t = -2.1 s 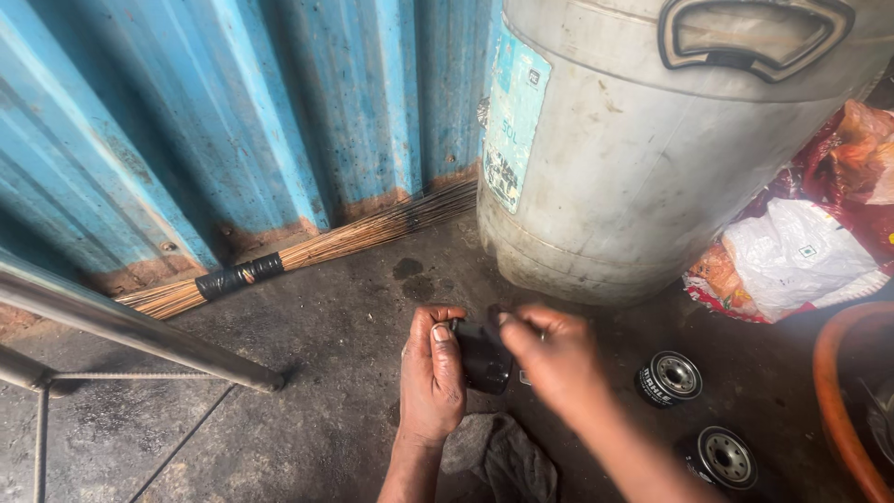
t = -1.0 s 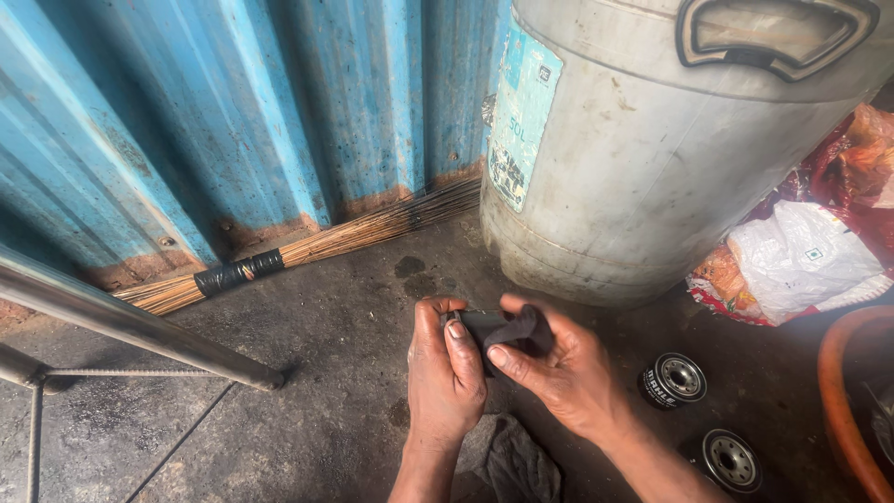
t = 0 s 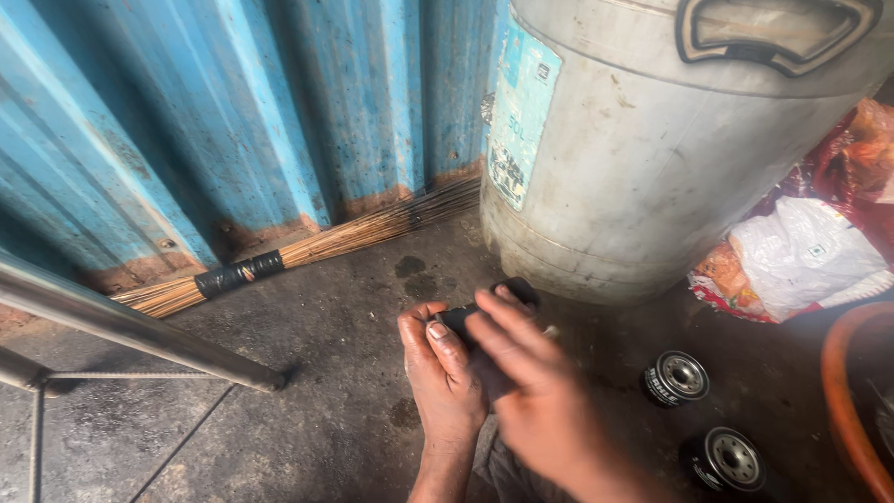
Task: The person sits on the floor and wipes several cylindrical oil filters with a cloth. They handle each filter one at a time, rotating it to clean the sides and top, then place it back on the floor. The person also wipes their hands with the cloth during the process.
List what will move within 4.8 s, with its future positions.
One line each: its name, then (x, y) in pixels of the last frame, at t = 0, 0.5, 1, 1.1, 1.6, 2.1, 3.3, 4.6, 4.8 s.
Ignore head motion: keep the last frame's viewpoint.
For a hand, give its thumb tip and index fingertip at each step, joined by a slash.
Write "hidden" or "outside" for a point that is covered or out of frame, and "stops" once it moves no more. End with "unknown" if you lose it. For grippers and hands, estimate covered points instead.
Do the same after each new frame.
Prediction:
black cylindrical oil filter: (464, 335) (461, 333) (463, 328) (464, 326) (472, 331) (467, 333) (472, 336) (506, 373) (484, 368)
dark wiping cloth: (507, 321) (514, 331) (520, 331) (499, 345) (511, 362) (500, 362) (504, 378) (536, 434) (535, 441)
left hand: (435, 320)/(439, 308) (432, 321)/(425, 306) (433, 312)/(429, 303) (435, 312)/(430, 304) (442, 315)/(434, 303) (435, 315)/(431, 306) (437, 325)/(432, 315) (478, 344)/(488, 336) (447, 342)/(459, 331)
right hand: (511, 350)/(497, 304) (494, 335)/(484, 295) (545, 343)/(516, 286) (521, 361)/(498, 296) (542, 335)/(519, 331) (507, 348)/(505, 336) (514, 339)/(512, 323) (507, 405)/(488, 413) (517, 408)/(512, 460)

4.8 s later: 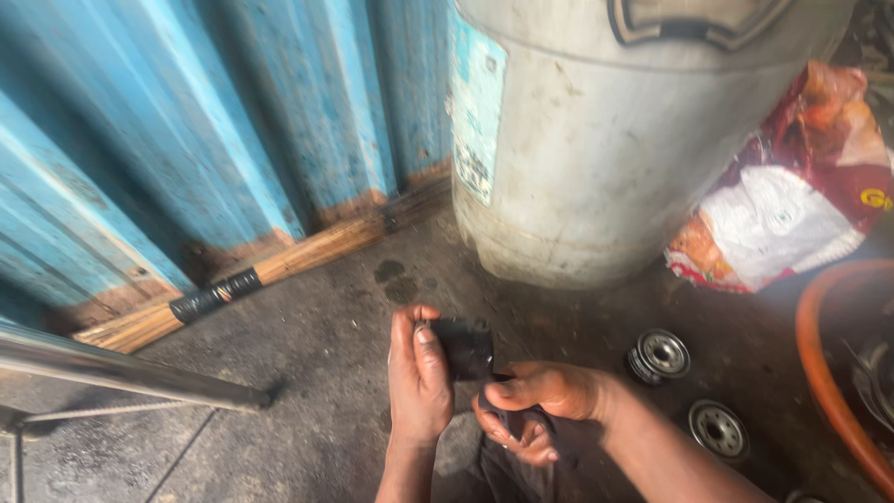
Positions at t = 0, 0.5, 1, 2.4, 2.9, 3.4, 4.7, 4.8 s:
black cylindrical oil filter: (461, 349) (480, 309) (530, 277) (515, 351) (483, 357) (473, 353) (477, 316) (469, 312)
dark wiping cloth: (517, 418) (479, 372) (431, 344) (505, 364) (462, 409) (445, 394) (467, 390) (473, 386)
left hand: (421, 326)/(434, 314) (448, 297)/(447, 266) (388, 290)/(411, 301) (529, 353)/(508, 322) (441, 317)/(473, 339) (449, 315)/(458, 318) (412, 301)/(465, 297) (444, 309)/(470, 291)
right hand: (497, 387)/(496, 438) (498, 298)/(470, 290) (553, 246)/(505, 283) (509, 298)/(510, 357) (471, 395)/(478, 327) (470, 340)/(456, 350) (455, 355)/(490, 288) (457, 344)/(498, 270)

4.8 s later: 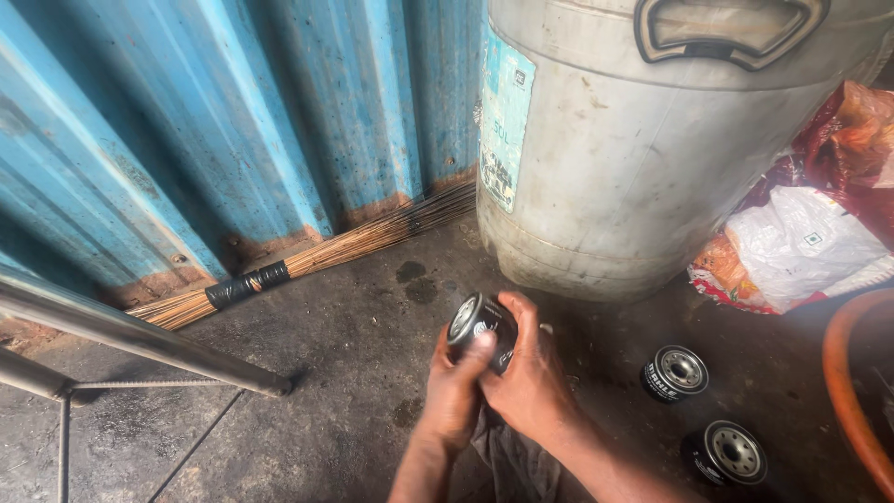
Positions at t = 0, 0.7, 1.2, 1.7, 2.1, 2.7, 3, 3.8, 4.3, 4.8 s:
black cylindrical oil filter: (483, 331) (471, 334) (464, 334) (477, 358) (457, 344) (470, 354) (482, 358) (468, 360) (448, 348) (468, 356)
dark wiping cloth: (484, 403) (528, 377) (507, 387) (511, 380) (495, 407) (514, 390) (515, 362) (484, 360) (526, 411) (489, 355)
left hand: (459, 326)/(485, 312) (501, 358)/(471, 303) (437, 310)/(449, 298) (463, 315)/(476, 330) (437, 314)/(453, 311) (458, 322)/(474, 327) (472, 321)/(478, 331) (450, 318)/(485, 333) (416, 318)/(452, 323) (441, 318)/(473, 329)
right hand: (470, 361)/(512, 293) (510, 350)/(502, 344) (502, 347)/(502, 339) (506, 352)/(496, 338) (499, 372)/(498, 367) (510, 341)/(514, 339) (514, 336)/(511, 333) (502, 369)/(479, 333) (538, 381)/(546, 386) (479, 344)/(479, 320)

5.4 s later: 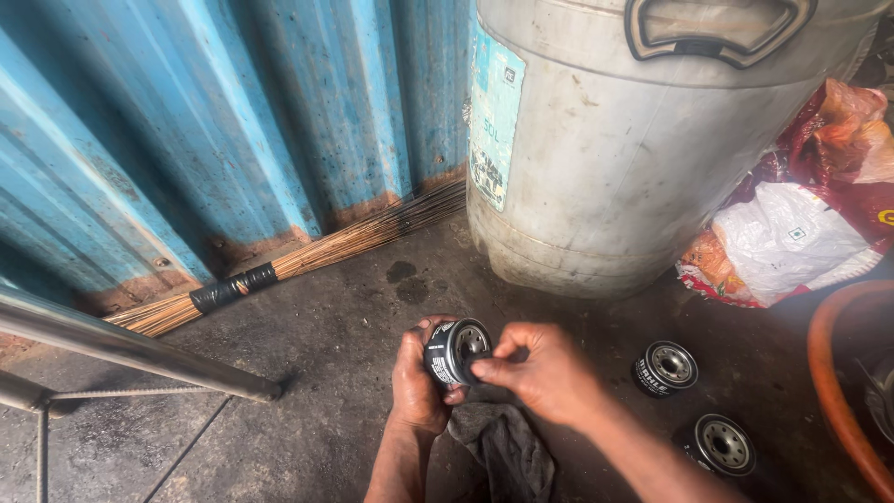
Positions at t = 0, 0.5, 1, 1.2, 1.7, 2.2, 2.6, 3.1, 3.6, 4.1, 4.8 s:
black cylindrical oil filter: (455, 354) (442, 343) (467, 389) (459, 371) (434, 340) (441, 346) (446, 351) (449, 351) (471, 336) (440, 332) (505, 395)
dark wiping cloth: (497, 384) (489, 377) (533, 326) (525, 309) (557, 327) (480, 385) (476, 414) (479, 408) (485, 416) (511, 319) hidden
left hand: (413, 323)/(456, 324) (409, 318)/(440, 320) (473, 336)/(512, 340) (448, 324)/(490, 319) (407, 315)/(433, 308) (411, 316)/(437, 316) (433, 323)/(444, 304) (426, 312)/(446, 299) (448, 311)/(454, 300) (397, 304)/(432, 304) (469, 339)/(495, 366)
right hand: (476, 359)/(497, 362) (492, 349)/(488, 338) (542, 292)/(522, 300) (536, 315)/(539, 293) (565, 305)/(577, 311) (492, 431)/(488, 397) (487, 397)/(495, 367) (487, 397)/(500, 376) (478, 358)/(495, 348) (523, 328)/(520, 291) (487, 368)/(488, 358)

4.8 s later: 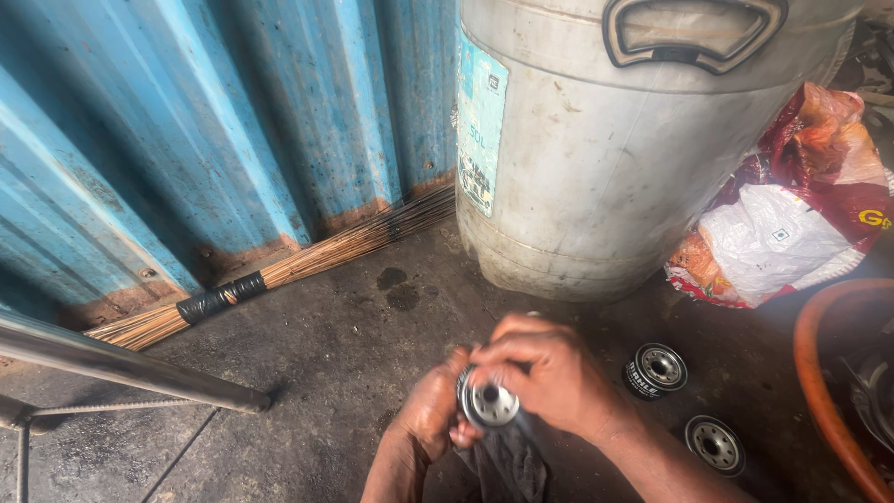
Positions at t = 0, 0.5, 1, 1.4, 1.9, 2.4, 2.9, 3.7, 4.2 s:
black cylindrical oil filter: (485, 398) (428, 350) (579, 312) (588, 332) stops
dark wiping cloth: hidden hidden (520, 409) (527, 413) (552, 345) (495, 315) (469, 373) hidden hidden
left hand: (461, 344)/(488, 370) (389, 331)/(431, 339) (491, 382)/(476, 376) (507, 417)/(489, 412) (504, 366)/(503, 377) (449, 331)/(468, 285) (400, 314)/(426, 313) (356, 349)/(421, 306) (367, 345)/(417, 320)
right hand: (478, 372)/(479, 362) (499, 470)/(495, 457) (572, 335)/(578, 284) (560, 372)/(578, 333) (599, 287)/(584, 278) (510, 306)/(501, 293) (481, 392)/(485, 384) (439, 359)/(430, 340) (396, 409)/(376, 372)

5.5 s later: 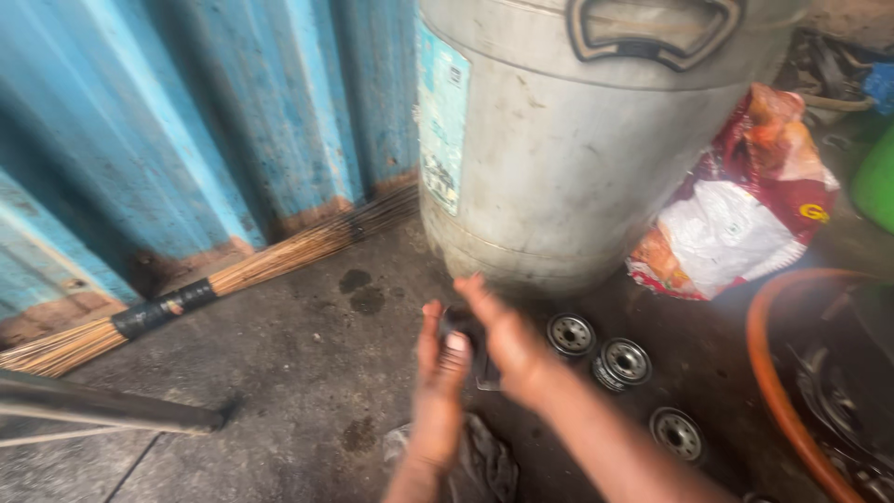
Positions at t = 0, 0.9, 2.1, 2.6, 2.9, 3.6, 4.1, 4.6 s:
dark wiping cloth: (465, 340) (431, 347) (401, 354) (449, 350) (420, 388) (401, 347) (418, 346) hidden
left hand: (456, 340)/(432, 308) (424, 323)/(442, 341) (342, 313)/(390, 301) (329, 321)/(399, 280) (345, 311)/(369, 327) (316, 354)/(434, 316) (296, 365)/(371, 295) (271, 366)/(339, 291)
right hand: (463, 285)/(441, 295) (490, 316)/(483, 245) (390, 438)/(360, 396) (450, 313)/(430, 331) (412, 393)/(416, 377) (414, 356)/(409, 327) (432, 375)/(418, 340) (408, 442)/(402, 405)

